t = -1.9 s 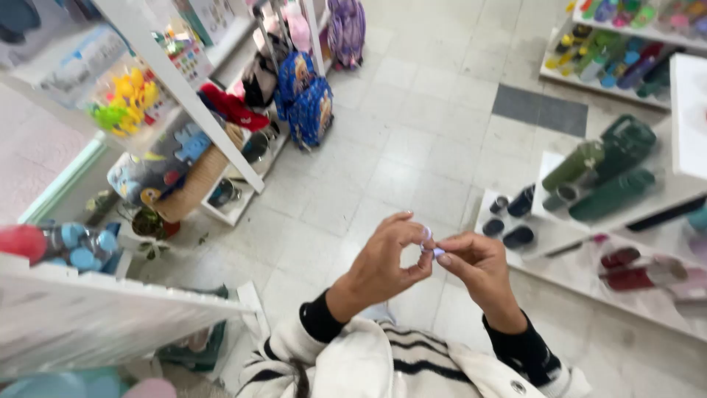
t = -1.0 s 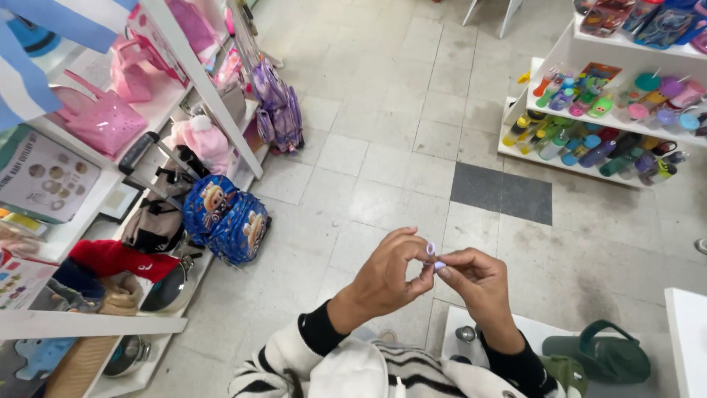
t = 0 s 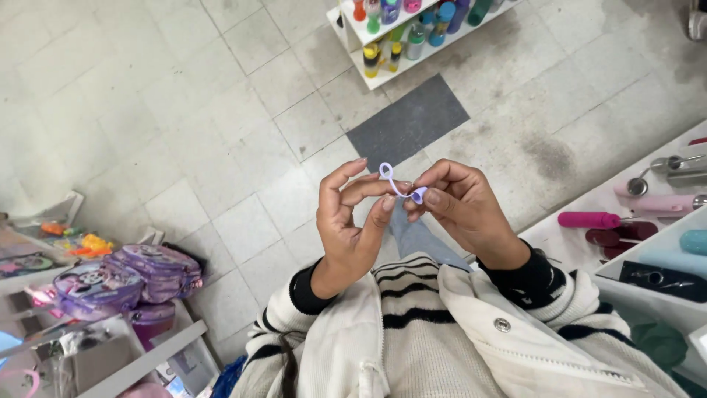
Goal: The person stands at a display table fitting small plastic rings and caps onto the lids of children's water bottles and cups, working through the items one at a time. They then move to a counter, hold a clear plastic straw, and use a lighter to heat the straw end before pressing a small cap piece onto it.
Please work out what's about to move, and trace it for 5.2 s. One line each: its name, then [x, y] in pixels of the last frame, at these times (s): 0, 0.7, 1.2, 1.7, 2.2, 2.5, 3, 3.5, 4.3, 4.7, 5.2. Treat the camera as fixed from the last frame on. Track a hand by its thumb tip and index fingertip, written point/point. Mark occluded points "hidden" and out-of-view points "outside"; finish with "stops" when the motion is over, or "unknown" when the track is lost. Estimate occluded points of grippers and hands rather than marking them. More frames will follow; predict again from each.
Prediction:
lilac straw cap with ring: [402, 190] outside outside outside outside outside outside outside outside outside outside
left hand: [391, 200]/[363, 165] outside outside outside outside outside outside outside outside outside outside
right hand: [429, 192]/[421, 187] outside outside outside outside outside outside outside outside outside outside

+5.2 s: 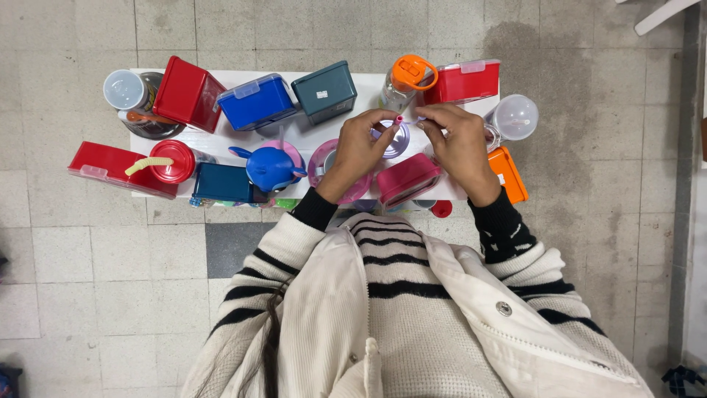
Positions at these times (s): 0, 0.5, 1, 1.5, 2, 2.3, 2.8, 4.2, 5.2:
lilac straw cap with ring: [412, 122] [413, 118] [415, 116] [419, 116] [417, 119] [420, 124] [420, 124] [424, 112] [409, 110]
left hand: [396, 129]/[398, 116] [396, 129]/[397, 116] [394, 128]/[396, 115] [399, 130]/[397, 107] [399, 130]/[395, 99] [401, 131]/[397, 101] [400, 134]/[399, 103] [400, 134]/[395, 115] [399, 136]/[394, 111]
right hand: [419, 126]/[418, 109] [447, 119]/[449, 94] [547, 223]/[554, 204] [544, 114]/[549, 85] [557, 112]/[561, 64] [438, 138]/[438, 99] [410, 131]/[412, 119] [418, 119]/[416, 117] [408, 119]/[405, 113]

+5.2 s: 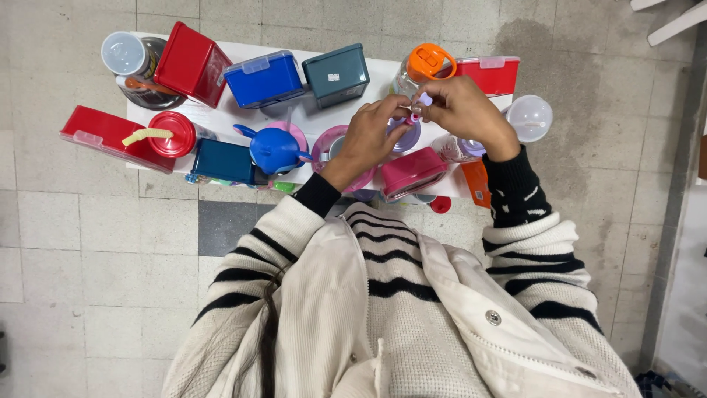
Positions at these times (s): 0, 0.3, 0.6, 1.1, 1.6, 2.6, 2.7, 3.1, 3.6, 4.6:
left hand: [409, 129]/[407, 103] [417, 131]/[402, 105] [418, 126]/[411, 114] stops
right hand: [420, 112]/[418, 106] [421, 112]/[419, 107] [420, 110]/[419, 110] [424, 107]/[419, 107] [427, 113]/[425, 100] [435, 110]/[430, 94] [434, 111]/[430, 91] [423, 106]/[424, 99] [422, 105]/[426, 101] [418, 111]/[416, 114]

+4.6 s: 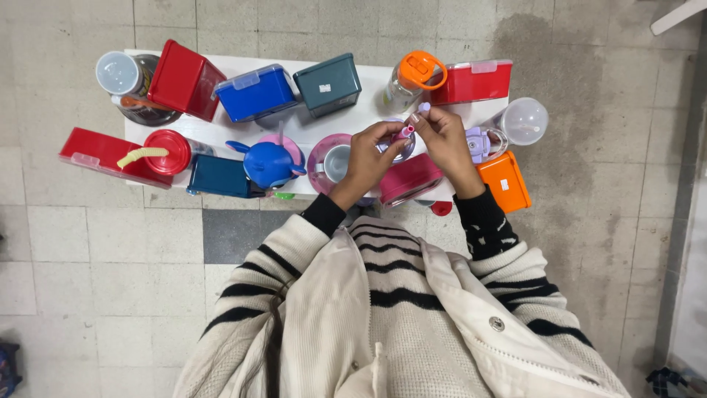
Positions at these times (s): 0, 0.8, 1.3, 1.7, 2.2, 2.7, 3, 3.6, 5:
lilac straw cap with ring: [421, 112] [426, 119] [424, 125] [424, 136] [421, 137] [421, 124] [417, 118] stops
right hand: [410, 120]/[409, 123] [416, 129]/[412, 134] [414, 141]/[411, 136] [414, 150]/[411, 139] [412, 149]/[408, 140] [411, 140]/[410, 136] [414, 128]/[424, 117] [411, 122]/[421, 110] [409, 142]/[410, 132]

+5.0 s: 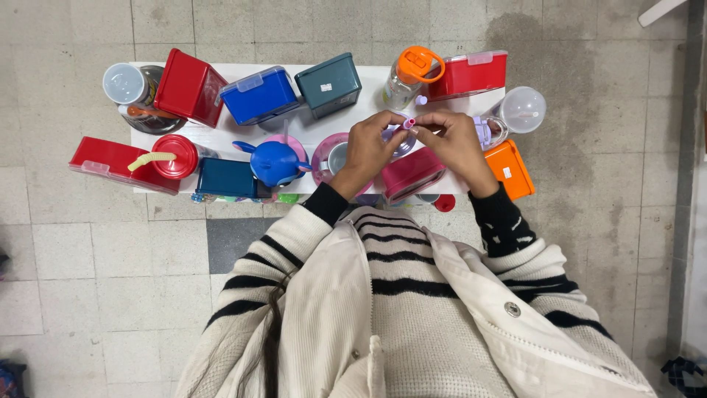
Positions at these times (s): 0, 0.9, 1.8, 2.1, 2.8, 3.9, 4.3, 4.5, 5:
lilac straw cap with ring: [418, 105] [424, 108] [420, 107] [421, 109] [428, 106] [408, 112] [399, 117] stops
left hand: [408, 133]/[402, 121] [408, 139]/[407, 125] [399, 137]/[405, 123] [401, 142]/[401, 129] [408, 142]/[404, 129] [402, 119]/[405, 97] [391, 119]/[396, 106] [387, 113]/[394, 105] [387, 111]/[398, 99]
right hand: [412, 133]/[413, 123] [411, 136]/[412, 125] [408, 138]/[413, 128] [402, 146]/[406, 132] [409, 137]/[414, 129] [428, 131]/[424, 117] [419, 134]/[418, 120] [416, 135]/[417, 122] [422, 125]/[422, 116]

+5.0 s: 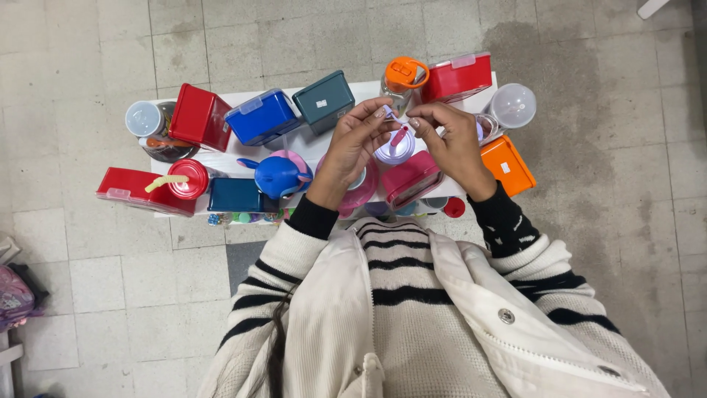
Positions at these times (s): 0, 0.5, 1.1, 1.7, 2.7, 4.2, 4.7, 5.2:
lilac straw cap with ring: [393, 116] [397, 120] [402, 120] [404, 124] [415, 113] [408, 127] [418, 117] [416, 117]
left hand: [379, 112]/[389, 101] [392, 121]/[399, 110] [394, 118]/[400, 108] [405, 127]/[406, 114] [399, 123]/[398, 110] [401, 133]/[404, 118] [401, 132]/[398, 123] [400, 135]/[398, 127]

